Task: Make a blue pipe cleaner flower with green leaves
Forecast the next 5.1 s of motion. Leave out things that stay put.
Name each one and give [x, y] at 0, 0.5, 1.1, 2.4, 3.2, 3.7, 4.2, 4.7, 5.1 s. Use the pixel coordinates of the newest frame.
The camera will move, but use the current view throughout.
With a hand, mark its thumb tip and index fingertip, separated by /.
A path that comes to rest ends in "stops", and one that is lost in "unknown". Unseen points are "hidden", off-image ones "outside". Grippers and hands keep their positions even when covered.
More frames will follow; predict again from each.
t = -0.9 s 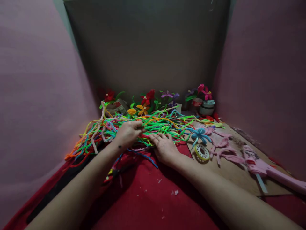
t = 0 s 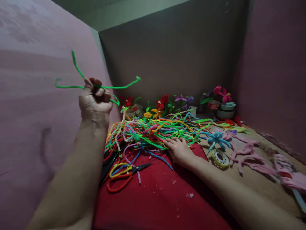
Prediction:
pair of green pipe cleaners: [98, 87] [146, 115] [152, 127] [162, 133] [163, 137] [172, 151] [172, 139] [165, 138] [167, 132]
left hand: [90, 77]/[92, 79] [152, 111]/[155, 114] [155, 123]/[156, 125] [173, 138]/[170, 141] [170, 141]/[169, 140] [169, 146]/[173, 145] [166, 144]/[175, 135] [152, 137]/[153, 142] [138, 128]/[140, 129]
right hand: [169, 149]/[163, 142] [176, 143]/[166, 144] [167, 146]/[163, 141] [173, 139]/[173, 151] [171, 141]/[169, 152] [172, 135]/[172, 147] [171, 144]/[174, 152] [174, 142]/[174, 151] [182, 137]/[184, 141]

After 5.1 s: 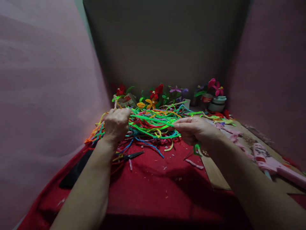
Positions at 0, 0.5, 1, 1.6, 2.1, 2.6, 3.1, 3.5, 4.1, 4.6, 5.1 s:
pair of green pipe cleaners: [160, 121] [159, 119] [145, 124] [141, 125] [135, 122] [136, 120] [137, 123] [136, 121] [150, 142] [154, 145] [162, 132]
left hand: [130, 117]/[132, 118] [164, 126]/[167, 125] [143, 117]/[144, 118] [140, 117]/[141, 117] [134, 115]/[136, 116] [137, 114]/[138, 116] [137, 117]/[138, 118] [138, 115]/[139, 118] [158, 143]/[163, 135] [149, 145]/[152, 148] [151, 123]/[151, 126]
right hand: [174, 125]/[176, 129] [169, 122]/[171, 128] [156, 144]/[151, 150] [154, 153]/[153, 155] [154, 147]/[153, 154] [155, 151]/[152, 155] [148, 155]/[152, 166] [144, 180]/[159, 190] [162, 143]/[151, 129] [157, 150]/[155, 151] [162, 134]/[163, 138]

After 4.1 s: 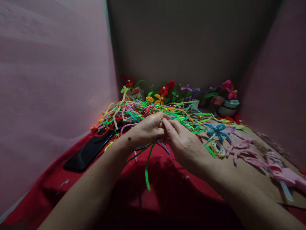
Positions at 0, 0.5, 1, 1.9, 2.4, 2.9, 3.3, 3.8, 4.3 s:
pair of green pipe cleaners: [160, 134] [164, 137] [174, 126] [151, 116] [161, 121] [170, 128] [172, 126] [173, 126] [175, 130]
left hand: [169, 136]/[175, 128] [159, 138]/[162, 141] [165, 114]/[163, 118] [153, 106]/[146, 110] [163, 114]/[155, 114] [173, 122]/[166, 123] [175, 123]/[168, 126] [173, 125]/[169, 128] [173, 126]/[172, 132]
right hand: [173, 137]/[162, 122] [167, 143]/[164, 144] [174, 127]/[174, 132] [159, 146]/[165, 151] [173, 125]/[166, 134] [169, 131]/[167, 133] [174, 128]/[172, 132] [173, 127]/[174, 134] [175, 131]/[176, 137]

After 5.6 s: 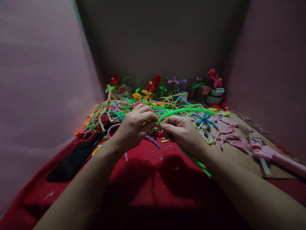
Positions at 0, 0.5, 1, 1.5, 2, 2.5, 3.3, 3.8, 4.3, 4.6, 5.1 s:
pair of green pipe cleaners: [163, 119] [158, 116] [157, 123] [163, 139] [164, 139] [164, 141] [163, 144] [163, 141] [157, 132] [156, 128] [154, 125]
left hand: [159, 123]/[157, 127] [160, 121]/[154, 127] [158, 125]/[152, 132] [159, 134]/[156, 138] [159, 127]/[157, 132] [161, 124]/[161, 126] [156, 120]/[155, 124] [163, 122]/[160, 128] [158, 117]/[153, 126] [161, 121]/[158, 126] [158, 118]/[146, 126]
right hand: [161, 126]/[165, 134] [161, 126]/[161, 132] [158, 129]/[161, 138] [158, 128]/[156, 131] [158, 129]/[156, 137] [158, 127]/[159, 136] [156, 134]/[156, 137] [157, 134]/[156, 137] [155, 138]/[154, 141] [156, 135]/[155, 139] [156, 135]/[157, 136]

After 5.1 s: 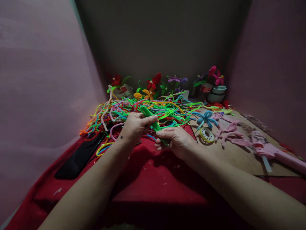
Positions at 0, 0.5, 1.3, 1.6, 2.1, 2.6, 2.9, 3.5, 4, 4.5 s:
pair of green pipe cleaners: [154, 124] [152, 123] [150, 124] [150, 125] [152, 125] [165, 130] [161, 134] [160, 125] [153, 137] [171, 131]
left hand: [159, 117]/[147, 125] [152, 112]/[139, 119] [145, 112]/[141, 118] [145, 113]/[143, 117] [146, 113]/[143, 118] [165, 135]/[166, 134] [162, 137]/[161, 142] [159, 128]/[161, 132] [161, 129]/[163, 133] [170, 137]/[170, 141]
right hand: [157, 134]/[158, 135] [156, 134]/[160, 137] [155, 136]/[160, 141] [156, 136]/[160, 140] [160, 135]/[163, 141] [163, 140]/[166, 144] [164, 141]/[167, 145] [165, 126]/[167, 132] [168, 126]/[168, 130] [168, 129]/[171, 131]

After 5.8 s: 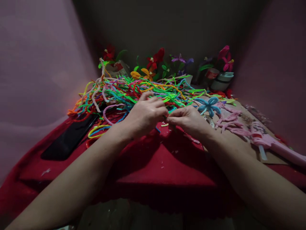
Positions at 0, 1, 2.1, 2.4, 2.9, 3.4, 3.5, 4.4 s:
pair of green pipe cleaners: [167, 116] [164, 99] [185, 121] [182, 123] [182, 123] [182, 123] hidden hidden
single green pipe cleaner: hidden hidden hidden [168, 98] [159, 100] [186, 109] [181, 110] [168, 115]
left hand: [165, 117]/[165, 115] [171, 107]/[162, 116] [186, 129]/[182, 128] [161, 102]/[161, 103] [143, 106]/[142, 109] [163, 121]/[162, 125] [161, 118]/[160, 123] [121, 91]/[123, 91]
right hand: [167, 121]/[168, 127] [169, 116]/[168, 124] [204, 91]/[190, 101] [197, 96]/[185, 104] [194, 96]/[184, 103] [171, 107]/[165, 111] [171, 109]/[168, 111] [167, 113]/[164, 118]

